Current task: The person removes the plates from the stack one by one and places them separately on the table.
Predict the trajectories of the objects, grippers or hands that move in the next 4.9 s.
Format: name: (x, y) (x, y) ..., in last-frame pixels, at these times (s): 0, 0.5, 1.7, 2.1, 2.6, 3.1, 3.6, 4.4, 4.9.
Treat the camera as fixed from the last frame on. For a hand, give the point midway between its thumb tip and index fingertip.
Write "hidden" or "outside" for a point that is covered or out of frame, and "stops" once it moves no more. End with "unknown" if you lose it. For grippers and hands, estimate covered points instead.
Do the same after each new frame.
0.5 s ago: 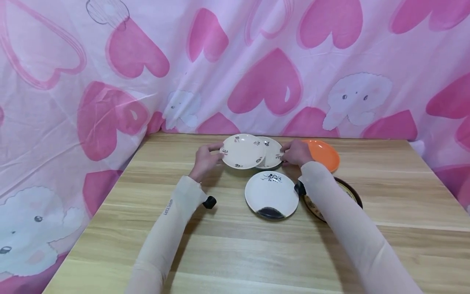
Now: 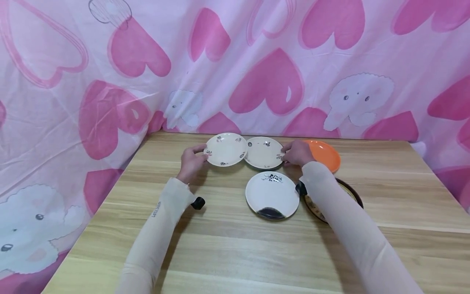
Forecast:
left hand: (206, 151) (199, 156) (200, 151) (205, 145) (237, 148) (243, 151) (245, 151) (245, 150) (238, 150)

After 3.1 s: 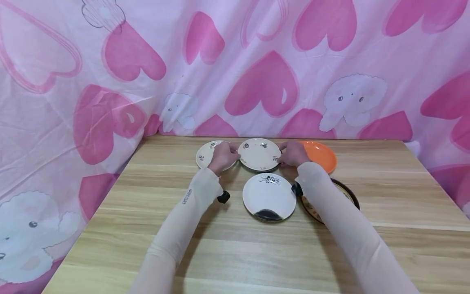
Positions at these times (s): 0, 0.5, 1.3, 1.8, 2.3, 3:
cream plate with small floral prints: (259, 154) (259, 154) (258, 154) (253, 153) (241, 162) (227, 177)
left hand: (239, 153) (241, 153) (241, 152) (234, 152) (222, 157) (211, 167)

